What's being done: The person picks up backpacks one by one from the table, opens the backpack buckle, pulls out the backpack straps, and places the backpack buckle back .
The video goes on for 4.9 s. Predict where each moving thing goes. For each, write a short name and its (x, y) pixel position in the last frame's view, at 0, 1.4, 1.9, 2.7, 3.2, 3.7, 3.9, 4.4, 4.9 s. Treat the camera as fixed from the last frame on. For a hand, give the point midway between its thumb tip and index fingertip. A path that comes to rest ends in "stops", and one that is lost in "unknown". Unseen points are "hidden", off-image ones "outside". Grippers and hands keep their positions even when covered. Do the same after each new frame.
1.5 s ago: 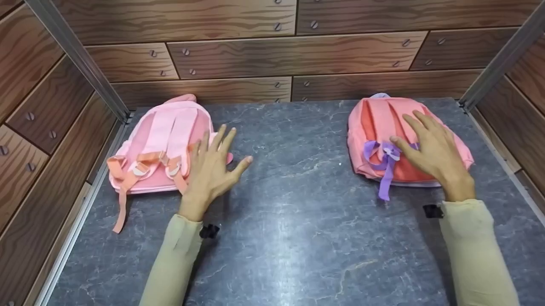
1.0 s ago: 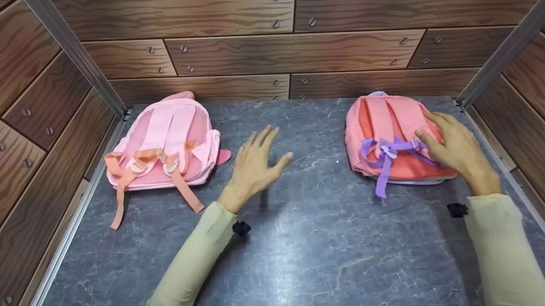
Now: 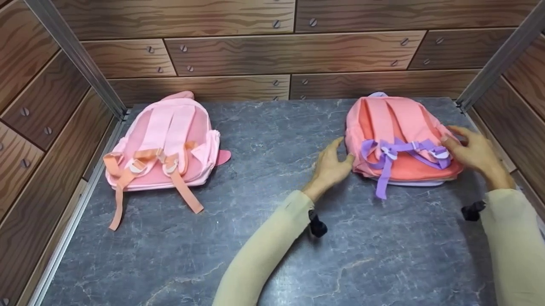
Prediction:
coral backpack with purple straps: (400, 140) (398, 143) (394, 145) (385, 149) (378, 152) (368, 154) (365, 155) (355, 160) (345, 166)
left hand: (353, 150) (365, 160) (360, 162) (345, 164) (336, 166) (327, 170) (324, 171) (314, 177) (303, 184)
right hand: (449, 136) (449, 144) (445, 148) (435, 155) (426, 159) (418, 161) (414, 162) (406, 167) (397, 173)

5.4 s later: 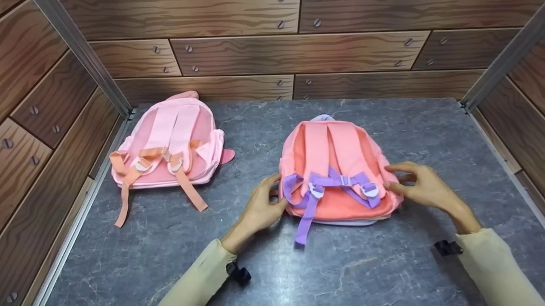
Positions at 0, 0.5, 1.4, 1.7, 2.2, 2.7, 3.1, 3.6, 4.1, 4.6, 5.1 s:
coral backpack with purple straps: (336, 172) (324, 177) (306, 184) (302, 186) stops
left hand: (293, 189) (283, 194) (261, 205) (257, 208) (250, 195) (263, 193) (277, 193) (299, 195) (312, 196) stops
right hand: (390, 179) (379, 184) (359, 192) (355, 194) (356, 192) (354, 191) (346, 190) (332, 192) (320, 199) stops

